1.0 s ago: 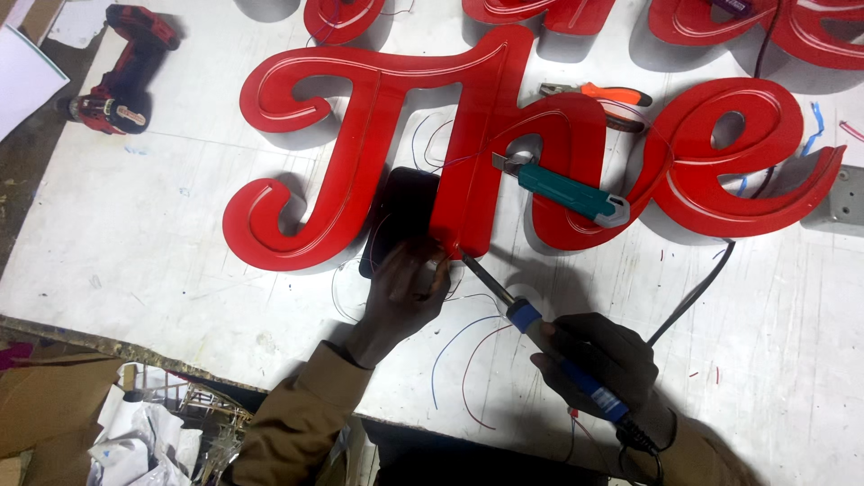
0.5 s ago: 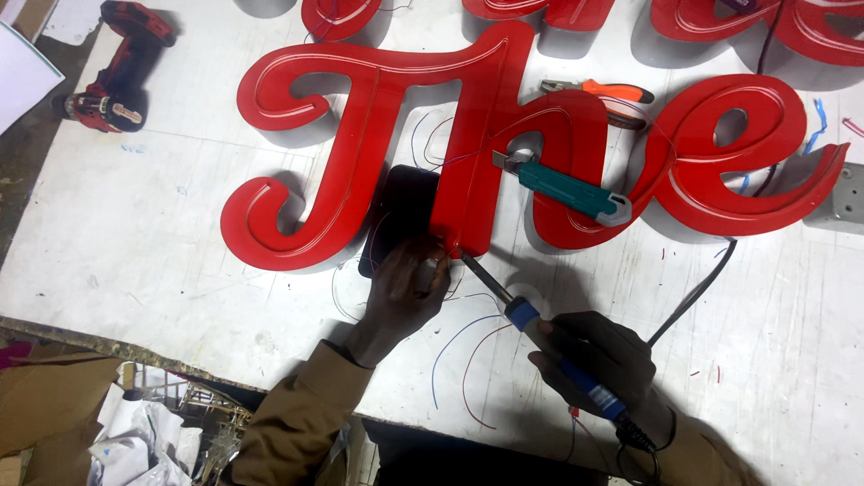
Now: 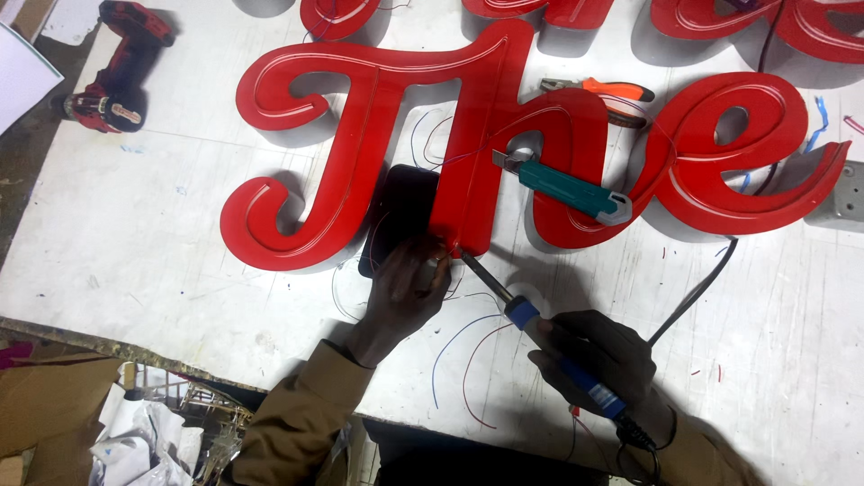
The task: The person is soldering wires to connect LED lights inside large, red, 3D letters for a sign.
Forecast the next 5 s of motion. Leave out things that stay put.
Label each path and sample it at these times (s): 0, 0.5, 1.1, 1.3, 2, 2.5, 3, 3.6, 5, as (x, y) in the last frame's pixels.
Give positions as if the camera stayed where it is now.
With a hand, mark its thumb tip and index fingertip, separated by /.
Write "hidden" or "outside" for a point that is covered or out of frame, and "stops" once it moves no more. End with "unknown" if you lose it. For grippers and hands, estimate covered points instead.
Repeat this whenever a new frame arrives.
blue soldering iron: (543, 332) (543, 332) (543, 333) (543, 334) (540, 334) (576, 322) (618, 283) (661, 260) (655, 236)
left hand: (448, 262)/(444, 252) (447, 261)/(446, 250) (449, 261)/(446, 251) (444, 264)/(449, 250) (447, 261)/(451, 252) (423, 250)/(425, 243) (397, 220)/(392, 219) (392, 193)/(395, 189) (530, 336)/(557, 304)
right hand: (535, 353)/(548, 326) (537, 354)/(549, 328) (538, 359)/(550, 330) (539, 358)/(549, 332) (534, 359)/(548, 328) (575, 343)/(585, 315) (611, 308)/(612, 295) (645, 291)/(626, 296) (619, 263)/(614, 268)

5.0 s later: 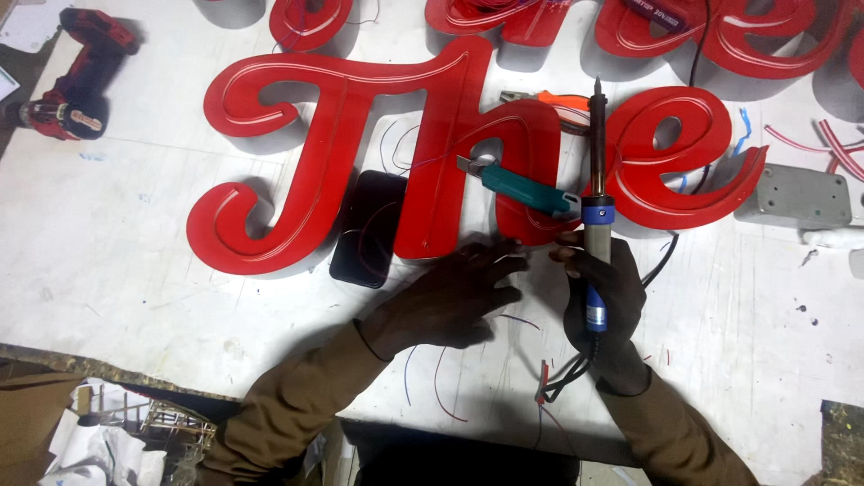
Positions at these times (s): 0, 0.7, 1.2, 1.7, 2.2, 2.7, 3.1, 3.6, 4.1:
blue soldering iron: (597, 229) (596, 232) (594, 231) (583, 211) (654, 206) (784, 242) (797, 254) (807, 249) (790, 258)
short red and blue wire pair: (425, 362) (443, 369) (510, 304) (438, 214) (429, 209) (425, 200) (428, 199) (420, 202) (471, 203)
left hand: (493, 330)/(516, 299) (485, 331)/(495, 318) (500, 324)/(504, 301) (448, 205)/(452, 204) (433, 200)/(435, 199) (414, 180)/(413, 184) (414, 180)/(414, 184) (416, 186)/(413, 186) (471, 198)/(473, 194)
right hand: (567, 255)/(563, 260) (570, 255)/(562, 258) (566, 256)/(561, 261) (557, 248)/(554, 236) (658, 330)/(638, 204) (756, 265)/(747, 250) (768, 276)/(752, 261) (768, 270)/(796, 259) (513, 199)/(511, 184)

